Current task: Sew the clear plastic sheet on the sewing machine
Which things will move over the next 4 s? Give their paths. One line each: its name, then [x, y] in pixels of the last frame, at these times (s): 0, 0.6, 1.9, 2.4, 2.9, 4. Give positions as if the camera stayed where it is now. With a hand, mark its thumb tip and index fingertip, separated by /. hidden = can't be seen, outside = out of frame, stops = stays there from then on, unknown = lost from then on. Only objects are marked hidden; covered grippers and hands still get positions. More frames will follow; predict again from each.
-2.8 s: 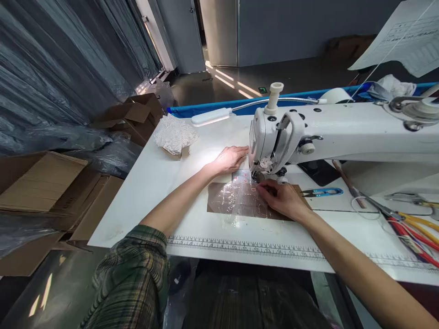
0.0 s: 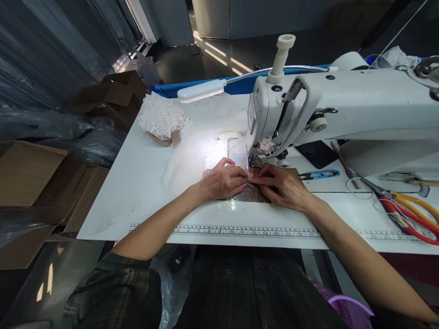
left hand: [245, 184]/[247, 186] [245, 179]/[246, 174] [247, 177]/[249, 166] [247, 176]/[249, 166] [241, 176]/[243, 176] [242, 188]/[247, 187]

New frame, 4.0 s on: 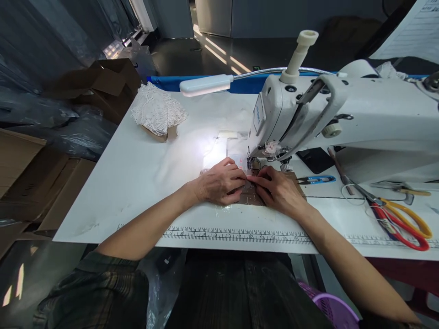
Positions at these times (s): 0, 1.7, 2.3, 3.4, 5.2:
clear plastic sheet: [242, 175] [237, 162] [234, 155] [218, 90] hidden
left hand: [241, 191]/[245, 190] [244, 183]/[247, 168] [245, 183]/[246, 151] [234, 104]/[230, 109] [186, 167]/[183, 169]

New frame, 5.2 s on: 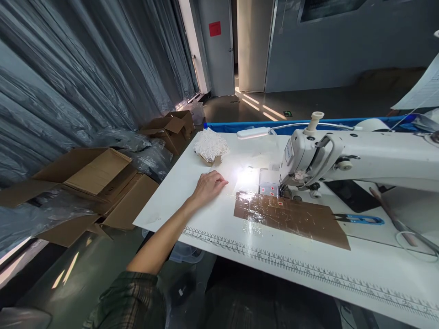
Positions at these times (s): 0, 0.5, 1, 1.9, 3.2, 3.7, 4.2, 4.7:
clear plastic sheet: [228, 186] [224, 182] [266, 218] [266, 218] [272, 221] [274, 215] [271, 212] [274, 242]
small translucent white piece: hidden hidden hidden [222, 133] [264, 207] [277, 206] hidden hidden
left hand: [228, 184]/[225, 186] [226, 172]/[227, 175] [245, 198]/[251, 192] [221, 137]/[219, 139] [262, 209]/[261, 207] [269, 207]/[271, 209] [274, 198]/[267, 202] [282, 226]/[284, 221]

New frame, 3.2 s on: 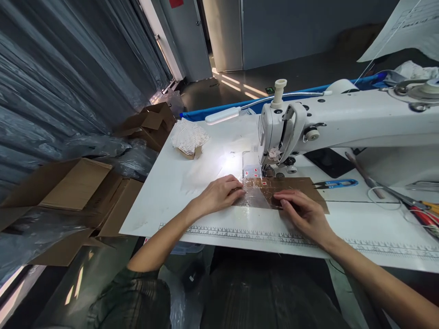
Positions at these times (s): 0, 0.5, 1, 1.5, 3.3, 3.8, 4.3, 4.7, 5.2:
clear plastic sheet: [257, 204] [258, 197] [252, 196] [256, 225] [253, 197] [245, 185] [253, 187] stops
small translucent white piece: [247, 192] [259, 188] hidden hidden hidden hidden hidden hidden hidden
left hand: [245, 194]/[244, 192] [251, 190]/[254, 192] [253, 182]/[248, 186] [261, 209]/[264, 202] [252, 183]/[246, 186] [256, 170]/[257, 156] [256, 199]/[255, 200] [254, 196]/[255, 198] [255, 196]/[254, 197]
right hand: [283, 204]/[274, 200] [286, 195]/[279, 192] [284, 192]/[276, 193] [264, 221]/[247, 201] [262, 195]/[264, 206] [265, 189]/[261, 184] [271, 190]/[261, 183] [275, 187]/[262, 182] [272, 187]/[262, 178]

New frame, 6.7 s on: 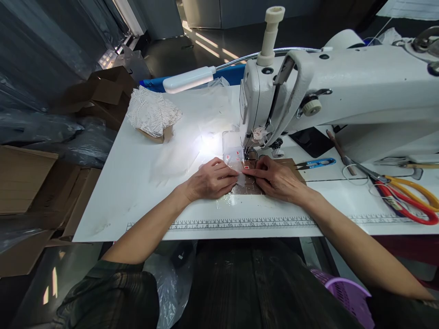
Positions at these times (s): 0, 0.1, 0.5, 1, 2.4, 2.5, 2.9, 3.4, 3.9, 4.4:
clear plastic sheet: [239, 176] [239, 176] [237, 176] [236, 178] [234, 177] [234, 176] [236, 172] [238, 167] stops
left hand: [234, 184]/[237, 184] [234, 184]/[236, 184] [234, 183]/[236, 184] [234, 183]/[236, 184] [238, 186]/[238, 165] [239, 185]/[238, 164] [240, 174]/[238, 164] [241, 170]/[243, 156] stops
right hand: [257, 178]/[242, 172] [256, 179]/[243, 173] [257, 183]/[242, 177] [254, 188]/[241, 183] [255, 187]/[241, 182] [255, 187]/[241, 182] [255, 186]/[241, 180] [258, 177]/[244, 173] stops

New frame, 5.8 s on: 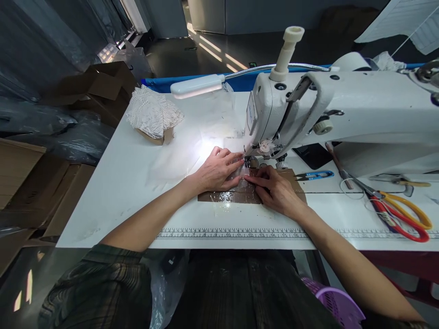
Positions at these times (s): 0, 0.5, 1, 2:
left hand: [241, 178]/[245, 164] [239, 191]/[241, 186] [237, 195]/[242, 188] [238, 191]/[243, 182]
right hand: [257, 187]/[244, 181] [258, 186]/[245, 178] [258, 186]/[245, 177] [256, 182]/[246, 171]

